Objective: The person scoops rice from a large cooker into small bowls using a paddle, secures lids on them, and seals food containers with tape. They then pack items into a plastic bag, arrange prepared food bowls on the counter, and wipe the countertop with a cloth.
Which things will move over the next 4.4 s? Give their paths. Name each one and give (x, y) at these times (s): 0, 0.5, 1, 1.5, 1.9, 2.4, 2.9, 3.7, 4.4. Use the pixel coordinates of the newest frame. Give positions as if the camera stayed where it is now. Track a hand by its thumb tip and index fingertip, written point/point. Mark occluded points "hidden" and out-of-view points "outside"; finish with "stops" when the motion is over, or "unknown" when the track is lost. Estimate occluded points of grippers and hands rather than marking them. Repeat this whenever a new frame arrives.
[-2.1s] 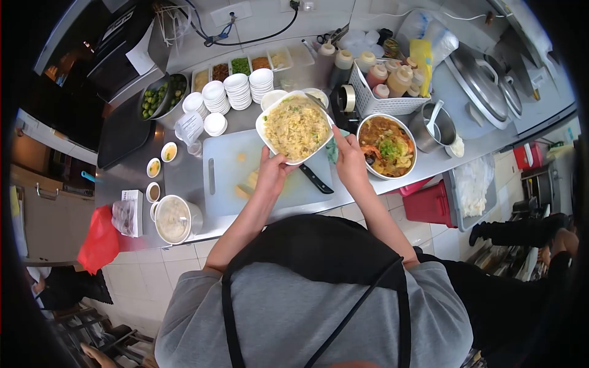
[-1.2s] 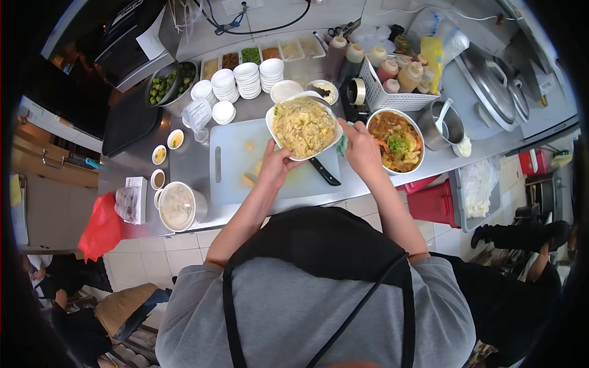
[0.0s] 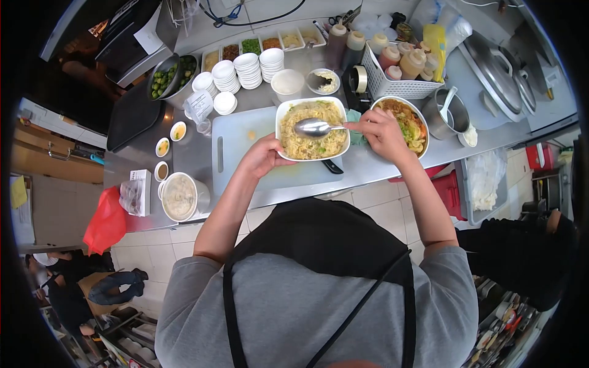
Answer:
square white bowl of fried rice: (312, 130) (311, 136) (310, 139) (301, 142) (221, 131) (173, 151) (183, 155) stops
metal serving spoon: (318, 127) (322, 153) (336, 137) (455, 121) hidden hidden hidden hidden hidden
green wiping cloth: (354, 125) (354, 125) (354, 125) (354, 125) (354, 125) (354, 125) (344, 120) (348, 122) (363, 233)
left hand: (281, 148)/(293, 137) (279, 152)/(291, 140) (277, 155)/(290, 140) (273, 160)/(283, 146) (200, 160)/(207, 146) (158, 170)/(164, 163) (165, 173)/(169, 168) (167, 148)/(169, 137) (294, 168)/(304, 157)
right hand: (366, 133)/(349, 128) (366, 144)/(351, 141) (377, 138)/(368, 132) (464, 131)/(464, 129) (458, 110)/(462, 114) (446, 119)/(449, 120) (341, 130)/(341, 122) (340, 124)/(340, 123) (383, 227)/(381, 218)

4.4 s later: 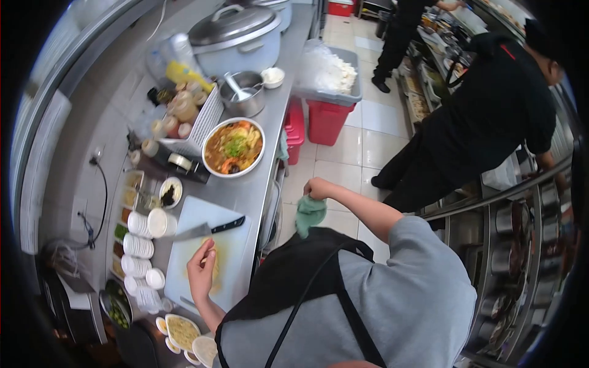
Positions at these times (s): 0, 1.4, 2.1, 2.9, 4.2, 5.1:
green wiping cloth: (310, 213) (285, 149) (266, 141) (240, 123) (235, 185) (282, 193)
round white bowl of seafood noodle soup: (234, 147) (230, 154) (242, 178) (245, 163) (242, 137) (242, 137)
left hand: (212, 253)/(209, 241) (236, 178)/(238, 177) (248, 208)/(245, 204) (256, 186)/(250, 185) (252, 212)/(252, 208) (264, 249)/(263, 244)
right hand: (310, 194)/(302, 192) (292, 146)/(280, 145) (279, 143)/(270, 135) (243, 127)/(239, 117) (245, 184)/(233, 186) (272, 180)/(265, 187)

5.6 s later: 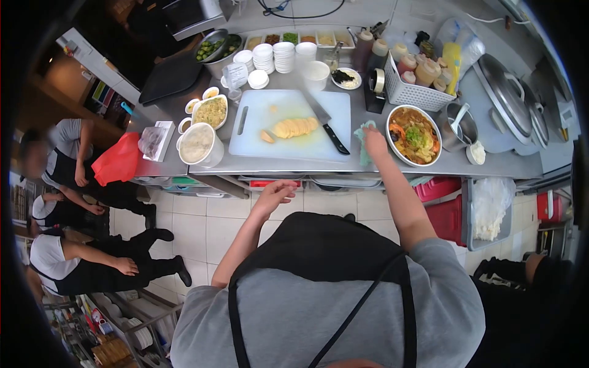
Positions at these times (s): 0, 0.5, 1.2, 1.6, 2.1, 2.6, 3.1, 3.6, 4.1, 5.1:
green wiping cloth: (365, 142) (361, 139) (362, 137) (363, 135) (353, 136) stops
red plastic bag: (118, 160) (118, 160) (118, 160) (118, 160) (118, 160) (118, 160) (119, 159) (134, 152) stops
white paper order slip: hidden hidden hidden hidden hidden hidden hidden (116, 154) (120, 148) (128, 134)
left hand: (291, 187)/(295, 185) (282, 188)/(286, 185) (275, 197)/(276, 199) (277, 179)/(280, 177) (211, 152)/(216, 152) (112, 170)/(115, 170) (110, 171)/(109, 174) (96, 172)/(93, 174) (118, 152)/(116, 153) (126, 151)/(126, 150)
right hand: (367, 140)/(364, 131) (365, 144)/(364, 132) (362, 149)/(363, 136) (361, 148)/(361, 135) (340, 114)/(342, 114) (288, 82)/(291, 90) (107, 157)/(101, 159) (116, 148)/(114, 142) (118, 146)/(119, 139) (129, 129)/(131, 127)

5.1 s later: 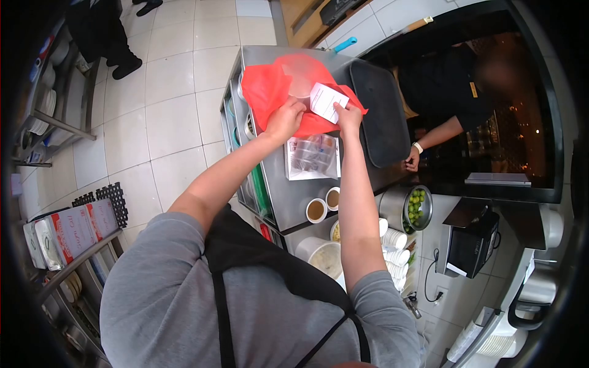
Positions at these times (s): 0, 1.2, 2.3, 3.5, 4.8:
green wiping cloth: (342, 341) (342, 341) (342, 341) (342, 341) (351, 365)
red plastic bag: (293, 96) (292, 97) (315, 113) (385, 349) (385, 349)
right hand: (335, 103)/(336, 102) (335, 106)/(334, 106) (381, 230)/(382, 221) (348, 343)/(347, 342) (336, 358)/(343, 353)

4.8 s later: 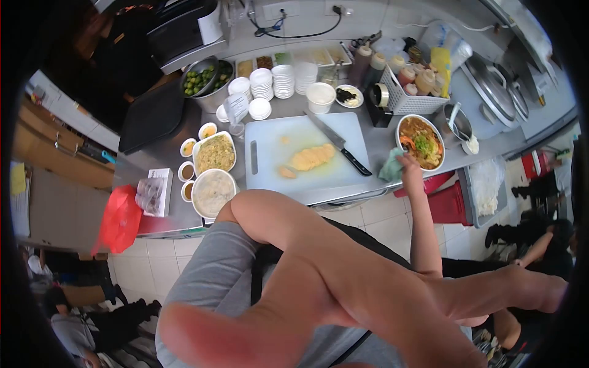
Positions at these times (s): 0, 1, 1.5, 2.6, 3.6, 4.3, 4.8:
green wiping cloth: (392, 166) (378, 139) stops
left hand: outside (240, 162)/(246, 144) unknown
right hand: (407, 169)/(400, 158) (380, 150)/(378, 135) (376, 163)/(377, 151) (426, 228)/(431, 225) (418, 216)/(424, 212) (409, 190)/(412, 183) (399, 181)/(403, 173)

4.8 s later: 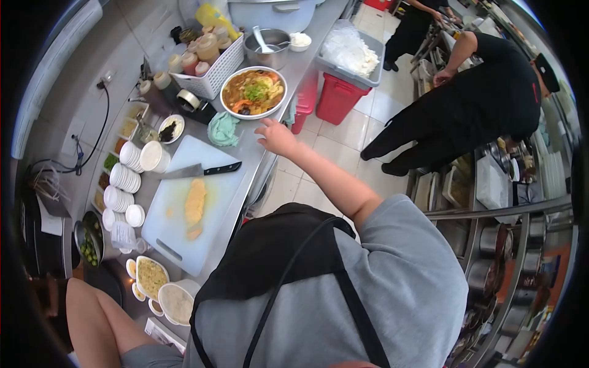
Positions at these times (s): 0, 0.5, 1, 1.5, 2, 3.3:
right hand: (262, 142)/(258, 134) (275, 140)/(272, 131) (276, 149)/(272, 141) (292, 151)/(288, 143) (283, 131)/(282, 130) (302, 65)/(306, 65)

